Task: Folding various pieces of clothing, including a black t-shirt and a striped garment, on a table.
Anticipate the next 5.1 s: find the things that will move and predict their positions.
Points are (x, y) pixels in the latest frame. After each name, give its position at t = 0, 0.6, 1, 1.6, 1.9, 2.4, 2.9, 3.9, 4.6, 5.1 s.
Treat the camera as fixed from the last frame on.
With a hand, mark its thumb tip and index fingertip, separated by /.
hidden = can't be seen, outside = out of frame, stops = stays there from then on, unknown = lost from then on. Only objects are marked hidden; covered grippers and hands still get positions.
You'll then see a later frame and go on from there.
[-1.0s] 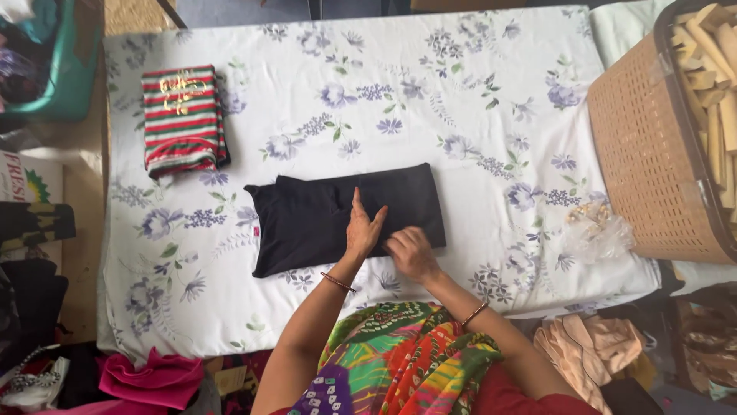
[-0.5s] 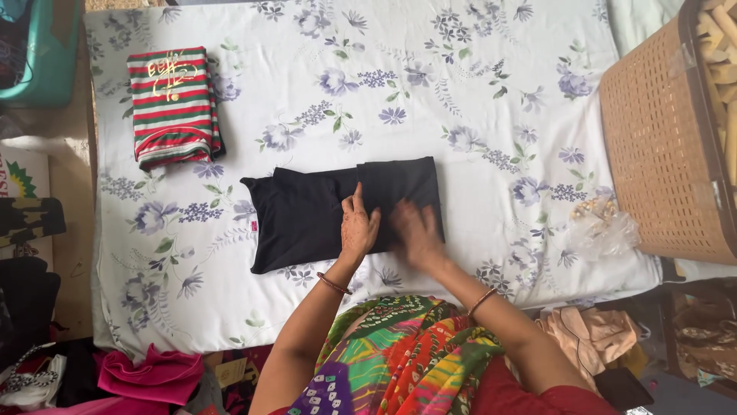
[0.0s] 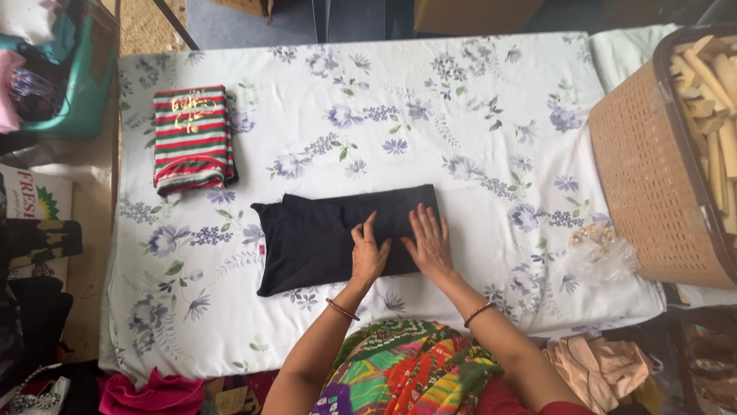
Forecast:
black t-shirt with butterfly print: (346, 239) (344, 236) (332, 235) (309, 237) (308, 234) (366, 220) (373, 221) (375, 224) (365, 217) (347, 207)
left hand: (387, 242)/(370, 213) (382, 250)/(378, 218) (377, 228)/(374, 213) (270, 248)/(262, 232) (320, 237)/(318, 233) (322, 232)/(322, 233) (339, 259)/(331, 253) (368, 228)/(361, 200) (336, 237)/(315, 219) (310, 238)/(306, 236)
right hand: (402, 240)/(412, 211) (416, 220)/(435, 194) (388, 241)/(388, 215) (353, 250)/(363, 228) (334, 248)/(321, 229) (398, 264)/(403, 244) (407, 256)/(411, 252) (371, 226)/(384, 196) (390, 232)/(407, 202) (387, 234)/(388, 226)

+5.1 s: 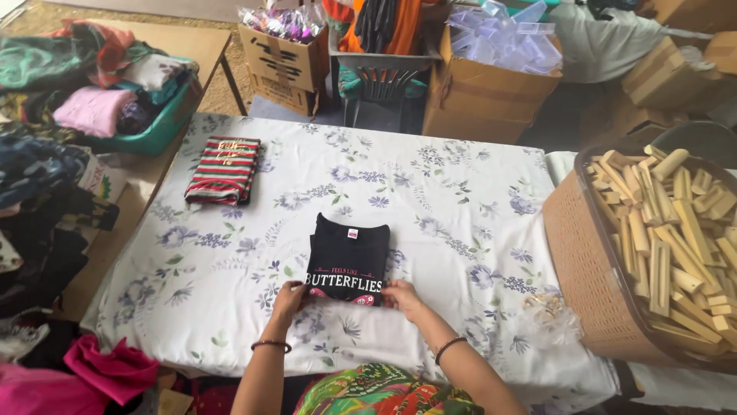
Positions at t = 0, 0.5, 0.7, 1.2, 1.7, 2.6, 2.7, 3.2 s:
black t-shirt with butterfly print: (348, 262) (355, 264) (344, 280) (323, 275) (354, 295) (315, 239) (298, 208) (245, 163)
left hand: (309, 283)/(306, 282) (326, 273)/(315, 249) (315, 278)/(316, 256) (304, 323)/(318, 307) (345, 275)/(345, 250) (274, 233)/(280, 219) (258, 212)/(261, 195) (208, 179)/(205, 166)
right hand: (379, 292)/(382, 286) (379, 270)/(396, 259) (370, 280)/(379, 257) (360, 254)/(344, 238) (386, 310)/(412, 295) (340, 236)/(340, 228) (323, 211)/(324, 200) (271, 176)/(281, 166)

